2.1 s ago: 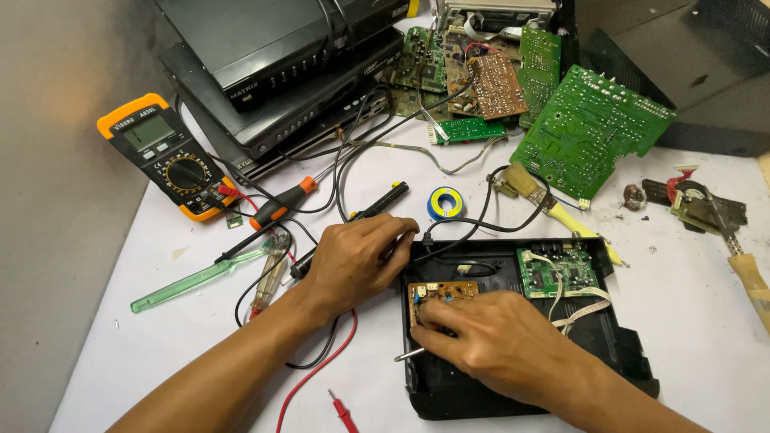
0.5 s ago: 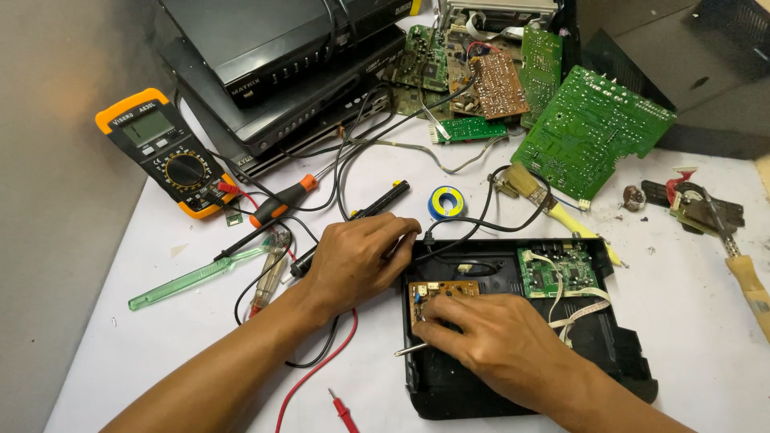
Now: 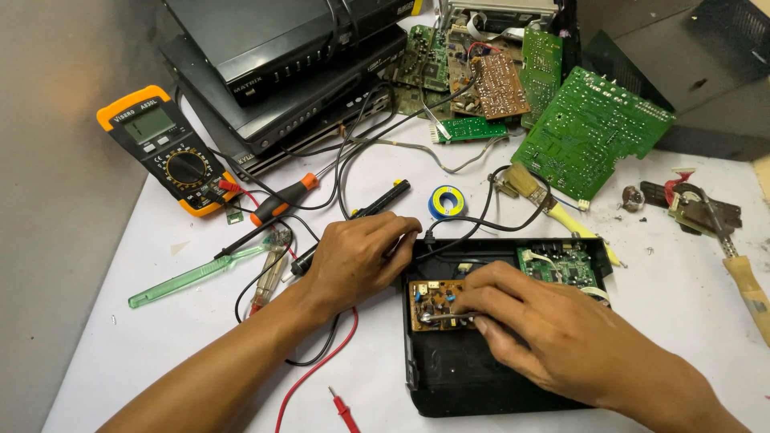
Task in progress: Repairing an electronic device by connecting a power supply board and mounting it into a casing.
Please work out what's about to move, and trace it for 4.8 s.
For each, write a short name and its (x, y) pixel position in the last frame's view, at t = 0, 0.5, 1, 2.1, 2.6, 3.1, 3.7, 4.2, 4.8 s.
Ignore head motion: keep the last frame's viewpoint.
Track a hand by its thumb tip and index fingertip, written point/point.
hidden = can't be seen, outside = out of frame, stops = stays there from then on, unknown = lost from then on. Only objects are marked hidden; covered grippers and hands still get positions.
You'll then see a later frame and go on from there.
small black-handled screwdriver: (460, 316) (446, 325) hidden hidden hidden hidden hidden hidden hidden
brown power supply board: (442, 306) (438, 305) (432, 305) stops
right hand: (479, 329)/(458, 307) (442, 333)/(444, 318) (426, 329)/(438, 324) (421, 346)/(433, 323) (400, 336)/(429, 309) (415, 335)/(433, 308) (405, 319)/(444, 307) (408, 336)/(435, 314) (420, 338)/(434, 316)

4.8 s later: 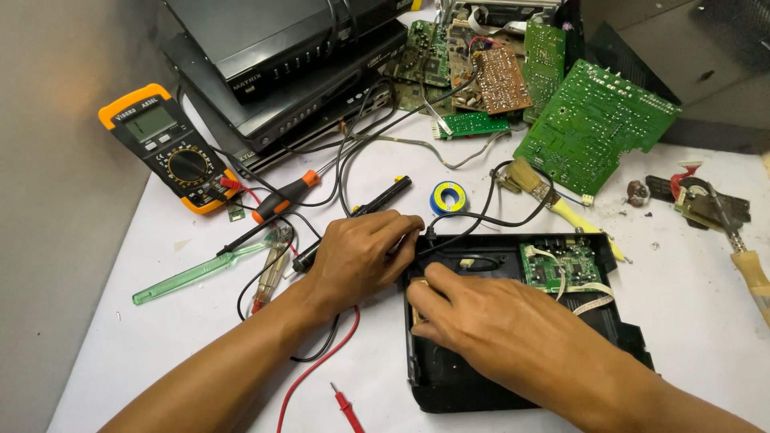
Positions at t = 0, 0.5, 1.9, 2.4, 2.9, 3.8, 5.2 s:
small black-handled screwdriver: hidden hidden hidden (655, 268) (631, 282) (519, 290) (488, 260)
brown power supply board: (431, 302) (431, 302) (449, 304) stops
black power cord: (481, 216) (481, 216) (481, 216) (485, 217) (481, 199) (478, 205) (488, 216)
left hand: (412, 230)/(417, 228) (413, 230)/(417, 226) (413, 232)/(417, 226) (433, 259)/(426, 234) (418, 219)/(409, 212) (411, 217)/(409, 207) (432, 278)/(434, 267)
right hand: (421, 334)/(435, 312) (407, 328)/(440, 305) (444, 344)/(468, 316) (627, 267)/(623, 241) (598, 269)/(598, 231) (492, 297)/(490, 253) (450, 265)/(444, 263)

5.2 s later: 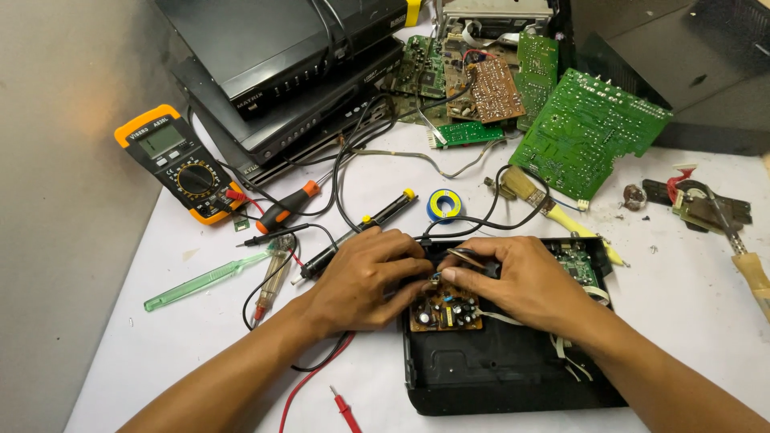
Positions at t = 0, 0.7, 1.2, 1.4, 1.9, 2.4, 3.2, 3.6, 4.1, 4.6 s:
small black-handled screwdriver: (481, 265) (479, 271) (479, 273) (479, 274) (481, 275) (478, 280) (474, 281) (563, 265) (659, 293) (647, 295)
left hand: (427, 283)/(430, 272) (427, 284)/(427, 277) (430, 282)/(428, 275) (431, 282)/(428, 276) (431, 281)/(430, 277) (429, 287)/(426, 282) (427, 287)/(422, 289) (413, 253)/(419, 252) (369, 210)/(382, 222) (337, 190)/(358, 193)
right hand: (444, 270)/(439, 268) (448, 271)/(440, 271) (448, 271)/(440, 270) (447, 273)/(439, 270) (451, 275)/(441, 270) (450, 279)/(440, 275) (451, 287)/(440, 283) (520, 266)/(514, 251) (616, 280)/(616, 268) (617, 288)/(617, 273)

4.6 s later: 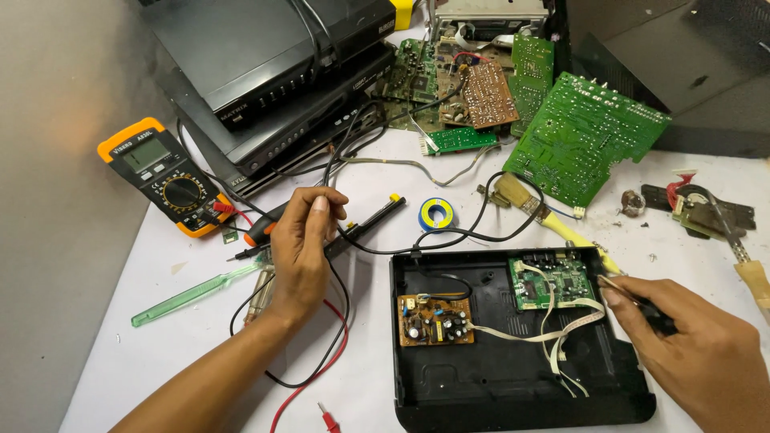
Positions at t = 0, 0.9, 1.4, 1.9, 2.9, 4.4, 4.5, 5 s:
small black-handled screwdriver: (642, 307) (650, 326) (613, 345) (615, 343) (619, 359) (569, 366) (571, 361) (604, 339)
left hand: (321, 202)/(343, 204) (314, 196)/(331, 190) (318, 197)/(335, 191) (321, 199)/(338, 192) (323, 202)/(342, 197) stops
right hand: (612, 299)/(612, 283) (613, 329)/(607, 312) (580, 344)/(572, 320) (585, 353)/(563, 317) (579, 380)/(568, 349) (558, 387)/(566, 378) (559, 377)/(564, 369) (562, 354)/(586, 337)

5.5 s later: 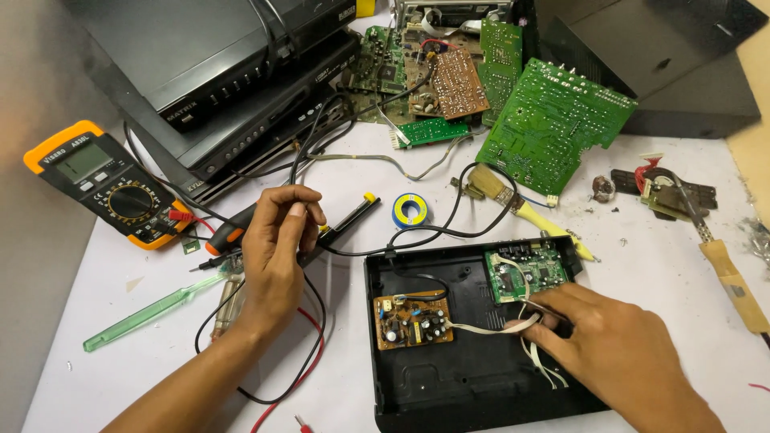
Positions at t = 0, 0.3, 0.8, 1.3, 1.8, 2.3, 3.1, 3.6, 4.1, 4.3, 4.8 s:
small black-handled screwdriver: (555, 318) (567, 315) (578, 310) (585, 303) (580, 310) (582, 312) (582, 312) (599, 320) (587, 311) (581, 318) (583, 325)
white ribbon cable: (510, 330) (514, 321) (515, 317) (519, 313) (518, 318) (523, 319) (523, 320) (532, 324) (526, 322) (518, 329) (515, 335)
left hand: (299, 207)/(315, 202) (298, 207)/(316, 201) (296, 205)/(315, 201) (296, 206)/(315, 202) (337, 224)/(347, 223) (292, 190)/(306, 184) (291, 190)/(305, 183) (77, 171)/(117, 143) outside outside/(35, 163) (379, 286)/(363, 277)
right hand: (525, 328)/(535, 305) (535, 317)/(537, 313) (544, 303)/(553, 298) (562, 300)/(557, 290) (555, 313)/(550, 288) (559, 308)/(554, 290) (561, 310)/(553, 289) (564, 311)/(549, 300) (564, 303)/(545, 277) (555, 314)/(540, 287) (546, 313)/(542, 296)

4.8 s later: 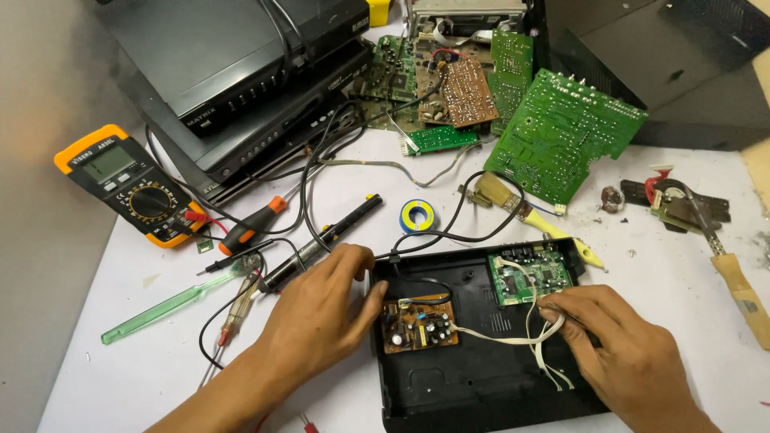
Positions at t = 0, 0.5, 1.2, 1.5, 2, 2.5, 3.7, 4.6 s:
black plastic device casing: (491, 339) (486, 324) (498, 328) (502, 329) (509, 336) (508, 336) (503, 334) (503, 330)
small black-handled screwdriver: (586, 332) (592, 345) (615, 350) (607, 339) (627, 352) (697, 355) (580, 321) (583, 319)
brown power supply board: (419, 324) (419, 299) (424, 304) (426, 303) (426, 315) (425, 316) (429, 305) (428, 304)
white ribbon cable: (519, 340) (518, 341) (520, 353) (520, 349) (524, 365) (524, 367) (520, 334) (526, 336)
left hand: (383, 288)/(368, 279) (386, 292)/(384, 263) (392, 301)/(378, 228) (396, 298)/(384, 230) (390, 317)/(378, 235) (389, 317)/(379, 236) (398, 300)/(392, 236) (390, 291)/(393, 238)
right hand: (550, 319)/(545, 302) (553, 322)/(557, 317) (571, 320)/(577, 310) (579, 329)/(582, 301) (604, 339)/(604, 320) (654, 320)/(635, 302) (565, 316)/(555, 298) (550, 324)/(543, 301)

